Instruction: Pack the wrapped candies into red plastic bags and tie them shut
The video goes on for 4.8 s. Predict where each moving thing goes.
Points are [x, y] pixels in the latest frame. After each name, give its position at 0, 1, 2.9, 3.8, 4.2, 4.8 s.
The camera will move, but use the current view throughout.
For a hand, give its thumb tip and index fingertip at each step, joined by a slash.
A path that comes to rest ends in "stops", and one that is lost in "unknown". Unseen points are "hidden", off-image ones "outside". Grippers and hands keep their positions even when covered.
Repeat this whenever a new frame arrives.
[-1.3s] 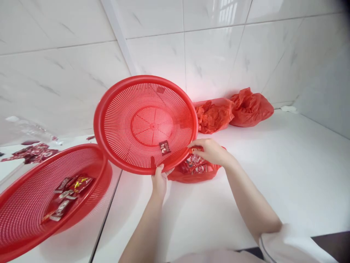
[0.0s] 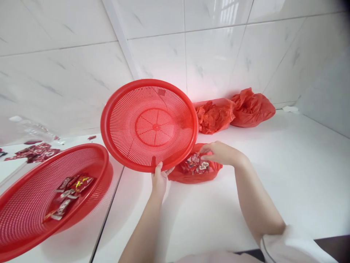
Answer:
red plastic colander basket: [150, 126] [199, 93] [22, 219] [41, 208] stops
red plastic bag: [195, 166] [195, 166] [195, 166] [192, 168] [195, 179] [189, 190]
left hand: [162, 161]/[162, 158] [94, 185]/[100, 176] [166, 162]/[166, 157] [160, 168]/[159, 174] [142, 160]/[140, 141] [184, 147]/[190, 161]
right hand: [203, 157]/[200, 157] [235, 117]/[229, 119] [90, 203]/[87, 204] [219, 150]/[224, 160] [243, 131]/[252, 124] [194, 155]/[189, 148]

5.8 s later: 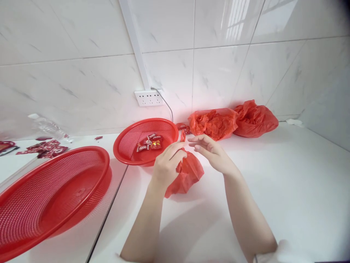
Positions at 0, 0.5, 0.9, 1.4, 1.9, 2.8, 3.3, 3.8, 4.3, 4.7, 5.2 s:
red plastic bag: [186, 174] [188, 177] [189, 177] [194, 169] [194, 172] [244, 169] outside stops
red plastic bag: hidden hidden hidden hidden hidden hidden hidden [212, 128] [199, 142] [196, 152] [197, 147]
left hand: [178, 156]/[186, 159] [181, 153]/[180, 158] [181, 156]/[177, 161] [154, 157]/[144, 166] [167, 159]/[156, 166] [153, 151]/[149, 155] [150, 150]/[147, 154] [156, 151]/[152, 156] [181, 152]/[171, 132] [176, 148]/[177, 154] [190, 161]/[199, 159]
right hand: [195, 146]/[191, 142] [194, 146]/[193, 140] [211, 134]/[207, 139] [254, 120]/[240, 134] [225, 133]/[223, 138] [258, 162]/[249, 158] [245, 145]/[243, 143] [210, 133]/[210, 126] [206, 136]/[203, 130] [237, 125]/[239, 138] [226, 138]/[224, 144]

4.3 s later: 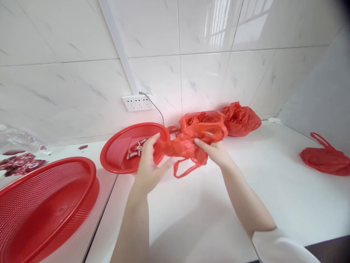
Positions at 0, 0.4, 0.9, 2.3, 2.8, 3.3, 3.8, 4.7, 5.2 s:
red plastic colander basket: [135, 148] [135, 148] [135, 148] [135, 148] [135, 148] [135, 148] [135, 148] [147, 143] [157, 134]
red plastic bag: [189, 146] [188, 156] [189, 151] [199, 162] [196, 165] [186, 174] [187, 176] [195, 173] [195, 173]
left hand: [172, 157]/[161, 137] [168, 153]/[169, 160] [182, 165]/[191, 163] [183, 172]/[174, 162] [185, 176]/[181, 168] [179, 173]/[180, 164] [173, 183]/[182, 165] [152, 174]/[152, 170] [168, 175]/[165, 166]
right hand: [196, 139]/[193, 133] [224, 127]/[227, 139] [215, 140]/[214, 146] [231, 134]/[225, 133] unknown

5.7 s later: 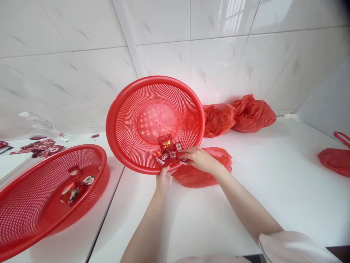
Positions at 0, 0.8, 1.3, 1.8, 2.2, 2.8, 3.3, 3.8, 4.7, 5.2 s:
red plastic colander basket: [156, 125] [173, 124] [166, 125] [147, 124] [147, 124] [162, 125] [163, 125] [148, 122] [173, 125] [142, 122]
red and gold candy packet: [166, 142] [166, 142] [166, 142] [166, 142] [166, 142] [166, 142] [166, 142] [166, 142] [171, 158] [197, 137]
small red and white candy: [178, 147] [182, 154] [184, 159] [202, 167] [202, 167] [202, 167] [202, 167] [202, 167] hidden hidden
small red and white candy: hidden hidden hidden [199, 156] [194, 169] stops
red candy with white lettering: [161, 160] [161, 160] [161, 160] [161, 160] [161, 160] [171, 162] [175, 164] [192, 152] [197, 160] [199, 164]
left hand: [171, 164]/[168, 155] [176, 168]/[174, 157] [173, 166]/[173, 159] [164, 163]/[162, 155] [165, 163]/[164, 156] [172, 166]/[171, 158] [173, 167]/[173, 159] [167, 165]/[167, 160] [182, 171]/[181, 163] [165, 166]/[165, 164]
right hand: [188, 159]/[179, 159] [180, 166]/[179, 149] [187, 164]/[179, 162] [199, 152]/[189, 151] [199, 151]/[192, 153] [175, 171]/[170, 162] [178, 166]/[172, 164] [194, 155]/[196, 156] [174, 168]/[168, 161] [198, 140]/[196, 141]

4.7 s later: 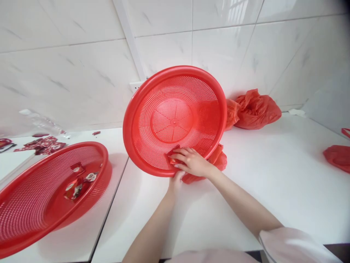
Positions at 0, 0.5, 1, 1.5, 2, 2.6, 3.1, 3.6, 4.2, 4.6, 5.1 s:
red plastic colander basket: [174, 121] [143, 118] [144, 117] [142, 117] [143, 117] [144, 116] [143, 116] [144, 117] [144, 117] [144, 119] [153, 123]
red and gold candy packet: [174, 156] [201, 134] [202, 146] [207, 142] [207, 141] [207, 139] [206, 139] [206, 139] [206, 140] [205, 141] [207, 138]
left hand: [184, 168]/[183, 160] [167, 163]/[167, 161] [167, 164]/[167, 159] [166, 163]/[166, 160] [166, 163]/[166, 161] [166, 164]/[166, 163] [166, 164]/[165, 163] [166, 163]/[165, 162] [165, 163]/[164, 163] [160, 160]/[161, 157] [161, 161]/[161, 160]
right hand: [176, 165]/[170, 158] [200, 136]/[199, 138] [198, 151]/[198, 147] [203, 142]/[201, 140] [201, 140]/[206, 143] [203, 137]/[210, 143] [204, 137]/[201, 138] [206, 137]/[203, 139] [205, 137]/[205, 142] [203, 138]/[203, 143] [197, 145]/[198, 149]

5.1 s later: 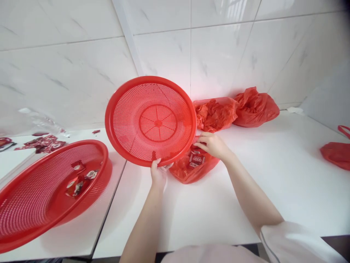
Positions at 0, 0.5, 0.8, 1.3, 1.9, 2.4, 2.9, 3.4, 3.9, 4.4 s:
red plastic colander basket: [54, 190] [54, 190] [54, 190] [54, 190] [54, 190] [54, 190] [54, 190] [54, 190] [117, 142] [142, 133]
red plastic colander basket: [151, 121] [145, 117] [138, 118] [140, 118] [139, 118] [155, 109] [169, 106] [217, 79] [195, 88] [64, 205]
red and gold candy packet: [205, 136] [207, 133] [209, 132] [205, 134] [191, 152] stops
left hand: [160, 158]/[160, 157] [161, 158]/[162, 151] [161, 158]/[165, 151] [161, 158]/[165, 151] [161, 158]/[167, 153] [164, 160]/[166, 154] [129, 159]/[133, 155] [102, 170]/[108, 165] [119, 161]/[131, 155] [142, 153]/[149, 150]
right hand: [195, 143]/[196, 146] [207, 126]/[204, 130] [209, 126]/[209, 131] [204, 133]/[208, 137] [198, 143]/[193, 139] [201, 163]/[194, 158] [213, 124]/[204, 126] [232, 115]/[224, 116] [222, 120]/[214, 121] [137, 204]/[135, 201]

